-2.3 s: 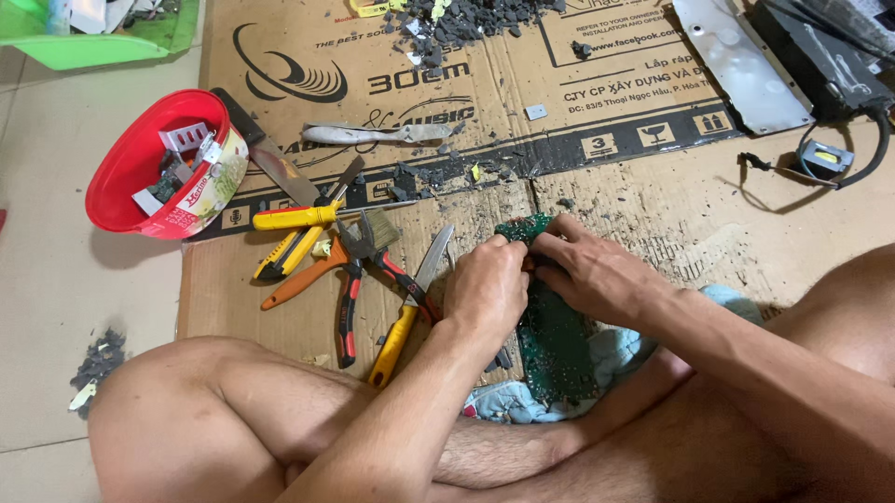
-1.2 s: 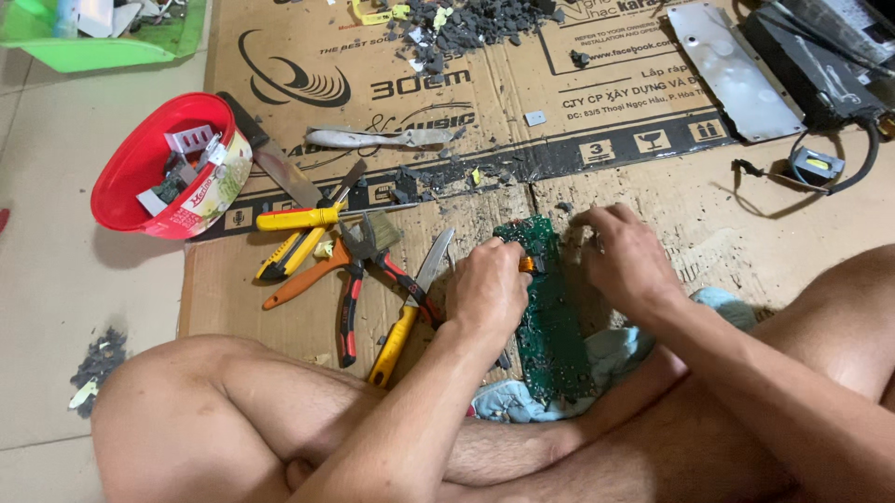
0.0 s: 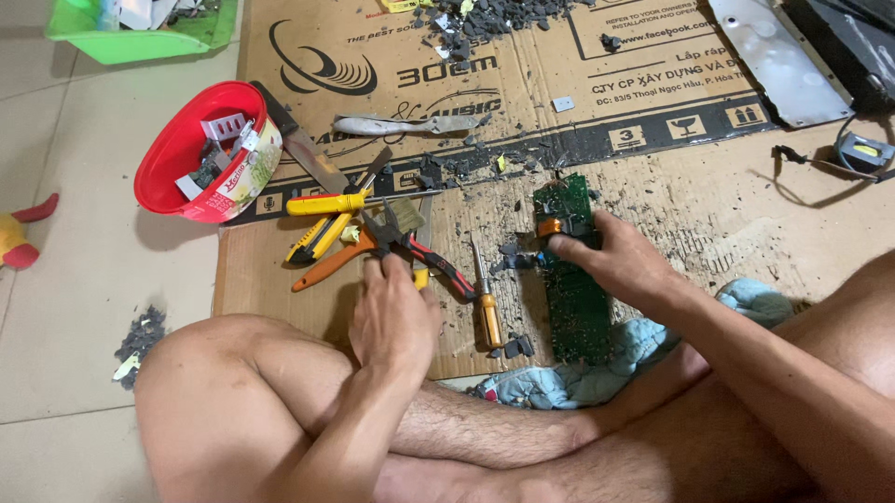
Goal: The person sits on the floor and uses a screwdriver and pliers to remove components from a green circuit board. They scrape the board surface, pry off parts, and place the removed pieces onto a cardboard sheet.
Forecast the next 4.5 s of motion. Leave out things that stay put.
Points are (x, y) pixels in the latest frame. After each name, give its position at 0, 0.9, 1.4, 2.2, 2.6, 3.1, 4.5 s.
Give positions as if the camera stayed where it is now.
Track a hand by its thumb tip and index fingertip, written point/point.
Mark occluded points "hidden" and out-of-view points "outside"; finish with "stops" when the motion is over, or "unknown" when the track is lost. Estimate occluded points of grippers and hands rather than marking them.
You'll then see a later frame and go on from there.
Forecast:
green circuit board: (573, 271) (596, 268) (589, 267) (590, 267) (586, 265) (597, 266) hidden
small amber-handled screwdriver: (487, 298) (558, 241) (556, 236) (561, 229) (558, 231) (567, 234) (590, 237)
left hand: (424, 293)/(407, 279) (548, 264)/(541, 270) (543, 276)/(548, 271) (541, 246)/(542, 242) (542, 235)/(551, 244) (553, 250)/(572, 255) (556, 249)/(555, 250)
right hand: (554, 242)/(577, 247) (559, 273)/(593, 254) (563, 274)/(588, 251) (569, 269)/(584, 247) (569, 266)/(585, 249) (570, 267)/(594, 249) (560, 268)/(558, 261)

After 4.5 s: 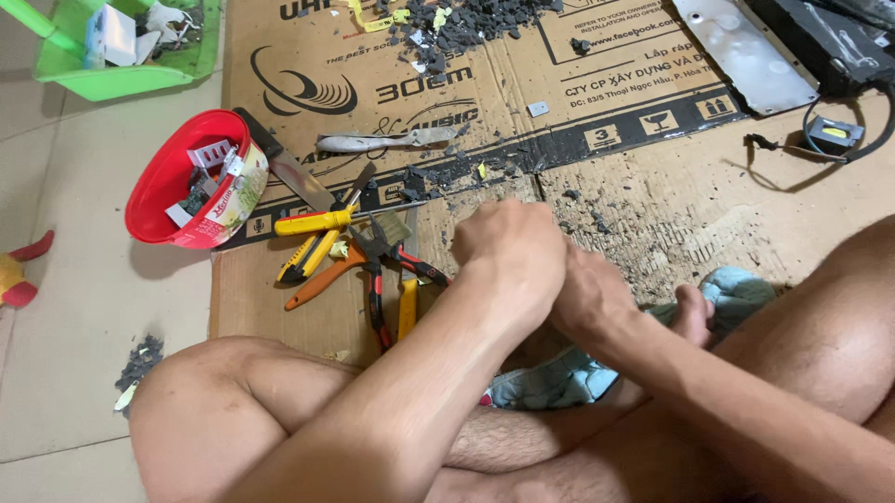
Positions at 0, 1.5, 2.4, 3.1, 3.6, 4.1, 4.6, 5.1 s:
green circuit board: hidden (531, 257) hidden (580, 270) (552, 300) (552, 295) (553, 300) (555, 311)
small amber-handled screwdriver: (566, 240) hidden (532, 235) (545, 228) (500, 280) (486, 274) (482, 278) (488, 347)
left hand: (534, 254)/(535, 254) (499, 240)/(500, 250) (502, 252)/(505, 225) (535, 248)/(551, 261) (499, 300)/(507, 301) (485, 295)/(493, 294) (481, 297)/(488, 295) (528, 270)/(516, 285)
right hand: (544, 272)/(543, 264) (550, 277)/(551, 266) (541, 239)/(551, 269) (586, 224)/(578, 247) (542, 255)/(540, 287) (553, 249)/(559, 279) (534, 251)/(557, 266) (545, 253)/(558, 285)

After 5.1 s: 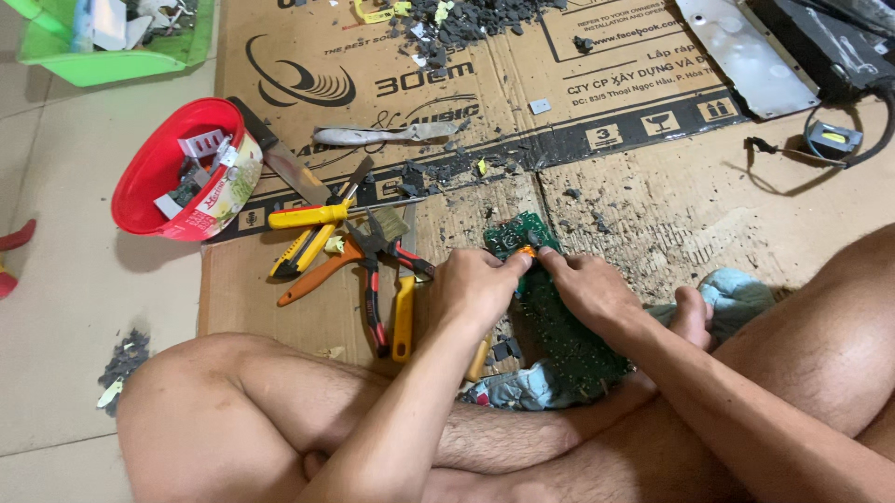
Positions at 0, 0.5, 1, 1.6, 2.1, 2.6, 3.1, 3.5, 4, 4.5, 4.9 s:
green circuit board: (554, 307) (551, 307) (549, 300) (543, 294) (554, 280) (551, 259) (563, 284) (547, 272) (522, 251) (526, 238) (532, 241)
small amber-handled screwdriver: (480, 354) (480, 354) (480, 354) (480, 354) (480, 354) (480, 354) (483, 312) (510, 267) (512, 265) stops
red and black pliers: (382, 260) (382, 260) (382, 260) (380, 258) (383, 258) (374, 243) stops
left hand: (528, 265)/(514, 280) (515, 282)/(517, 285) (462, 269)/(476, 283) (455, 325)/(440, 293) (439, 329)/(418, 289) (477, 330)/(468, 327) (496, 332)/(488, 323) (525, 301)/(525, 289) (490, 278)/(487, 287) (515, 282)/(514, 272) (505, 276)/(514, 291)
right hand: (544, 249)/(556, 281) (528, 248)/(542, 286) (554, 251)/(553, 284) (527, 274)/(535, 272) (568, 220)/(511, 264) (559, 212)/(514, 246) (569, 225)/(544, 261) (535, 232)/(546, 269) (509, 264)/(540, 265) (550, 284)/(560, 280) (540, 263)/(557, 281)

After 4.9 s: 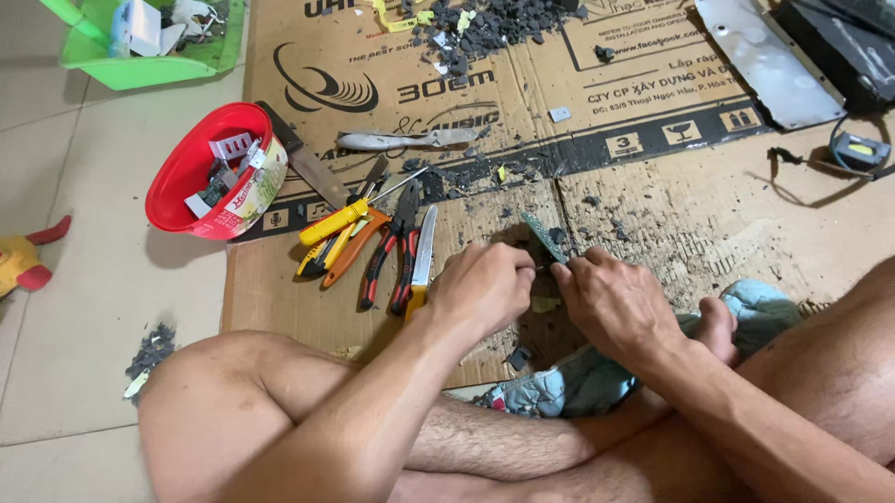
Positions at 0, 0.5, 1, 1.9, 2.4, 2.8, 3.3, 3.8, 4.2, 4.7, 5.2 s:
green circuit board: (552, 249) (596, 261) (551, 249) (626, 270) (608, 264) (590, 322) (561, 340) (583, 320) (578, 314) (579, 319) (586, 324)
small amber-handled screwdriver: (538, 268) hidden hidden (508, 286) (497, 280) hidden hidden hidden (484, 312) hidden hidden
left hand: (526, 282)/(534, 298) (571, 259)/(568, 267) (543, 278)/(518, 285) (507, 301)/(490, 313) (492, 282)/(474, 279) (556, 284)/(544, 261) (541, 291)/(535, 273) (548, 267)/(525, 266) (522, 248)/(518, 239) (538, 276)/(516, 244) (528, 288)/(523, 267)
right hand: (561, 270)/(576, 289) (567, 277)/(574, 289) (556, 273)/(576, 291) (621, 237)/(643, 260) (609, 227)/(609, 246) (584, 263)/(582, 302) (566, 288)/(561, 300) (581, 239)/(542, 320) (750, 306)/(580, 328) (580, 255)/(528, 291) (577, 260)/(538, 305)

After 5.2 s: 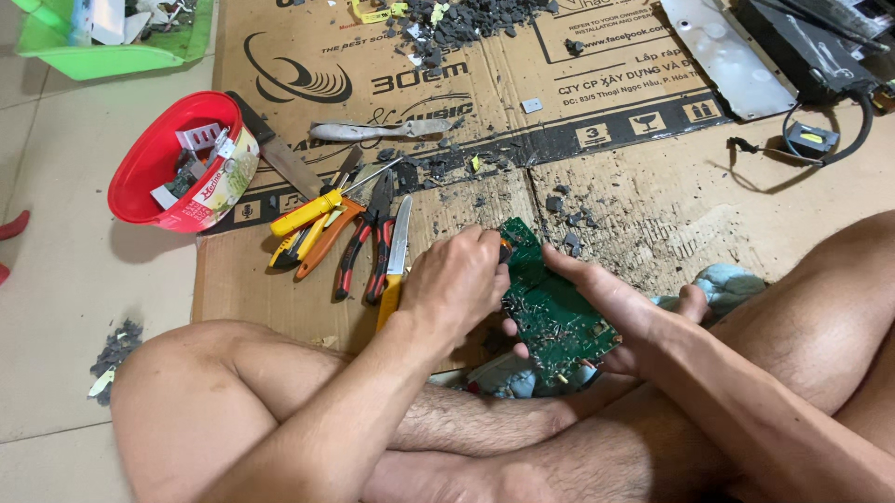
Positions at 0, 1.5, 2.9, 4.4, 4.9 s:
green circuit board: (550, 305) (551, 330) (554, 320) (557, 302) (556, 302)
left hand: (496, 272)/(491, 253) (486, 294)/(500, 280) (496, 310)/(517, 269) (514, 267)/(505, 251) (492, 274)/(525, 260)
right hand: (538, 241)/(504, 287) (647, 218)/(500, 304) (576, 227)/(496, 289) (545, 242)/(508, 284) (549, 240)/(503, 284)

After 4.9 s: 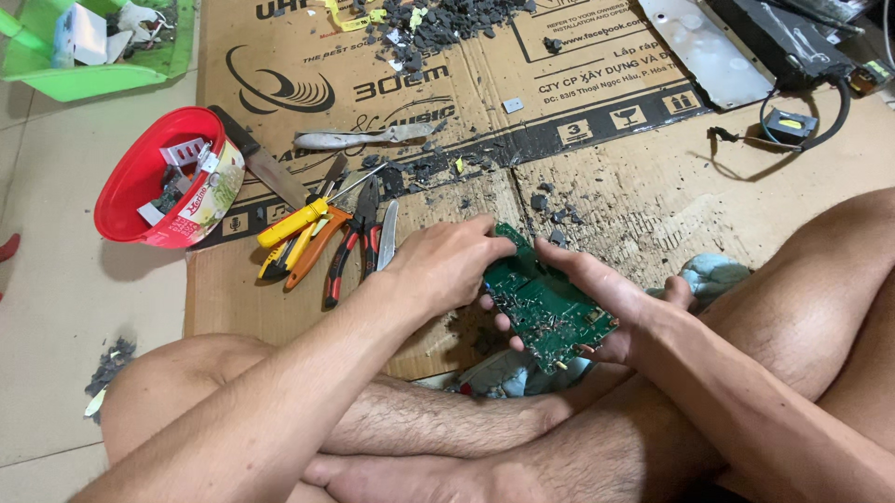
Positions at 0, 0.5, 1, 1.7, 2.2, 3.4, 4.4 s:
green circuit board: (543, 299) (543, 309) (543, 310) (539, 307) (540, 302) (522, 276) (542, 280)
left hand: (478, 274)/(511, 258) (480, 277)/(492, 276) (492, 280)/(489, 278) (468, 226)/(486, 211) (497, 266)/(483, 245) (391, 284)/(383, 284) (352, 284)/(325, 275)

